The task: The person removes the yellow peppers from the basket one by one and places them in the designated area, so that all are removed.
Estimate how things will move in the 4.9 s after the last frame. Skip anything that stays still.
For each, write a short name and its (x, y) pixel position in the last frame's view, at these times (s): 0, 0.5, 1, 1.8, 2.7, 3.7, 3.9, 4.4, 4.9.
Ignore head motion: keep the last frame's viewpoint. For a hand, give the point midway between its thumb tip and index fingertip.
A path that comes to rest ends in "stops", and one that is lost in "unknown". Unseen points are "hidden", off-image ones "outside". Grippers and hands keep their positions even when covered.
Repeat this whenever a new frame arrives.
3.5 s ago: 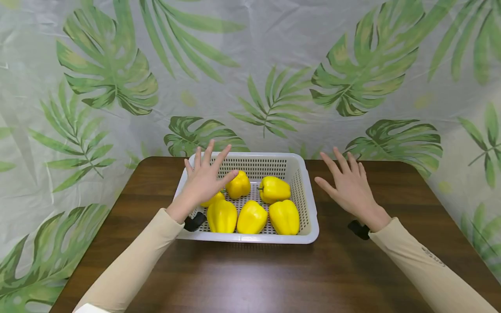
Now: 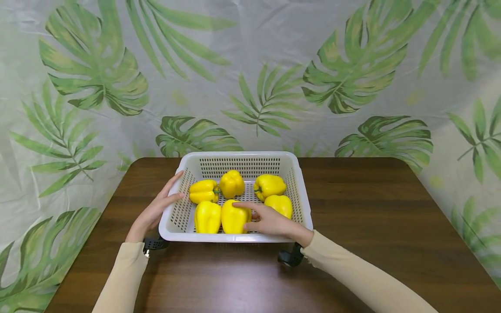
yellow bell pepper: (236, 217) (236, 217) (240, 212) (268, 195) (298, 183) (320, 175) (322, 175) (325, 178) (322, 183)
right hand: (241, 214) (242, 211) (246, 203) (276, 185) (306, 174) (330, 165) (332, 165) (333, 169) (330, 174)

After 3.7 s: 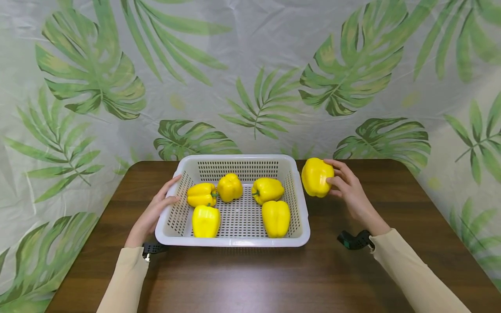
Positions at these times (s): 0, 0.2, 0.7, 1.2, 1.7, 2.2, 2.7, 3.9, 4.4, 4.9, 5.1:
yellow bell pepper: (317, 177) (319, 177) (323, 180) (320, 185) stops
right hand: (328, 167) (330, 167) (331, 171) (329, 177) (328, 179) (329, 180) (334, 175) (306, 170) (285, 169) (260, 176) (251, 179)

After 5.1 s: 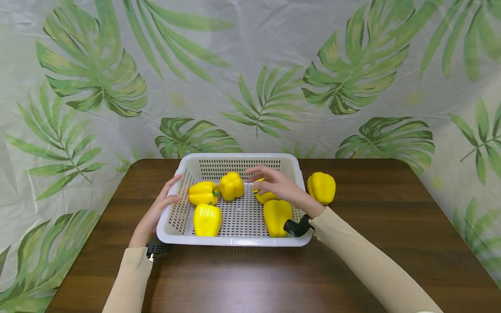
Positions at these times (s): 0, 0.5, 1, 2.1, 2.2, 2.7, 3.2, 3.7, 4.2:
yellow bell pepper: (207, 220) (207, 220) (207, 220) (206, 220) (208, 220) (211, 215) (212, 205) (222, 195) (239, 186)
right hand: (253, 178) (237, 186) (221, 201) (213, 213) (214, 211) (215, 204) (217, 193) (228, 183) (245, 173)

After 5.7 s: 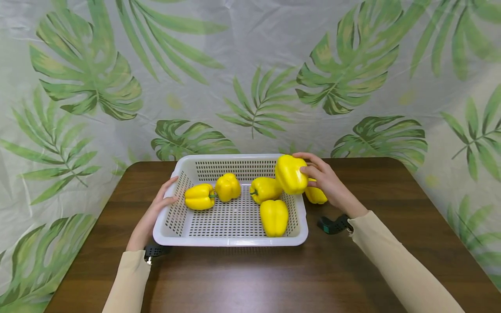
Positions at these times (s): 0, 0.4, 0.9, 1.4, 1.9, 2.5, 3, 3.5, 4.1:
yellow bell pepper: (291, 175) (305, 174) (320, 175) (336, 179) (344, 180) (346, 183) (344, 188) stops
right hand: (300, 161) (313, 161) (327, 163) (345, 167) (352, 169) (353, 172) (351, 176) stops

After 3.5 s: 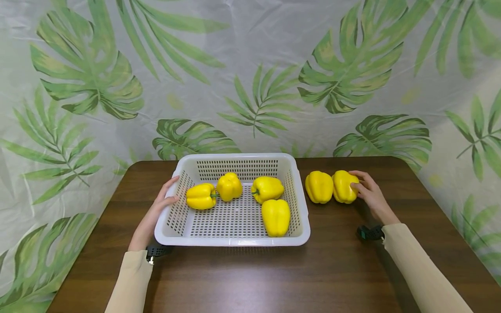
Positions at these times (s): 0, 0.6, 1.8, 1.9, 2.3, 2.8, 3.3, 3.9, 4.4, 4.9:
right hand: (352, 176) (356, 176) (322, 162) (317, 160) (296, 155) (273, 155) (243, 166) (230, 170) (232, 170) (229, 177)

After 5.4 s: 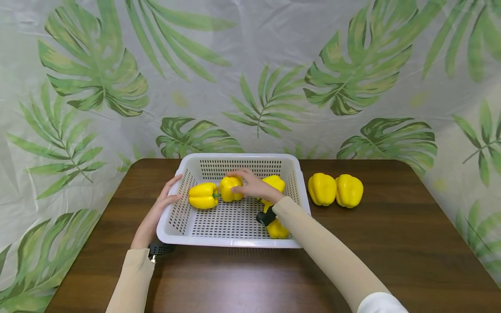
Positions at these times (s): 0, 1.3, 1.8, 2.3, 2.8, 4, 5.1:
yellow bell pepper: (231, 189) (234, 200) (235, 200) (236, 188) (246, 183) (281, 175) (327, 177)
right hand: (233, 182) (231, 194) (233, 192) (238, 180) (246, 175) (286, 164) (334, 167)

